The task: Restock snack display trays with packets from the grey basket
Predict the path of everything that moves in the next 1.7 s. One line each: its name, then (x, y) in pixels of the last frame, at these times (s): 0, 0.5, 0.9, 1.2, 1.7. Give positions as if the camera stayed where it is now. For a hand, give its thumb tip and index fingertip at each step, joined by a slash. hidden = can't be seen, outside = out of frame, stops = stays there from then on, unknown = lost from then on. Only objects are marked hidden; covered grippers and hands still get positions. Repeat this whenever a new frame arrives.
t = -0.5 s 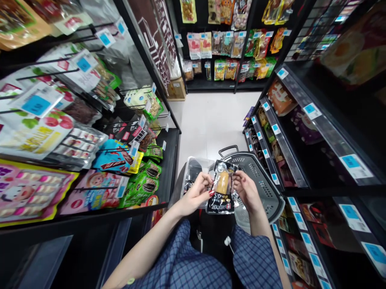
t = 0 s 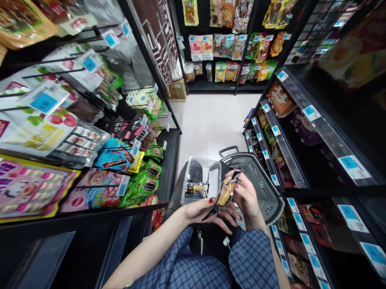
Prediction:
black snack packet with clear window showing a golden-brown snack: (224, 195) (226, 189) (231, 191) (221, 191) (212, 188)
left hand: (215, 201)/(234, 210) (226, 210)/(216, 200) (223, 205)/(214, 198) (207, 175)/(204, 180) (219, 167)/(212, 167)
right hand: (233, 183)/(228, 176) (262, 178)/(243, 171) (243, 181)/(244, 178) (230, 203)/(226, 202) (207, 207)/(201, 206)

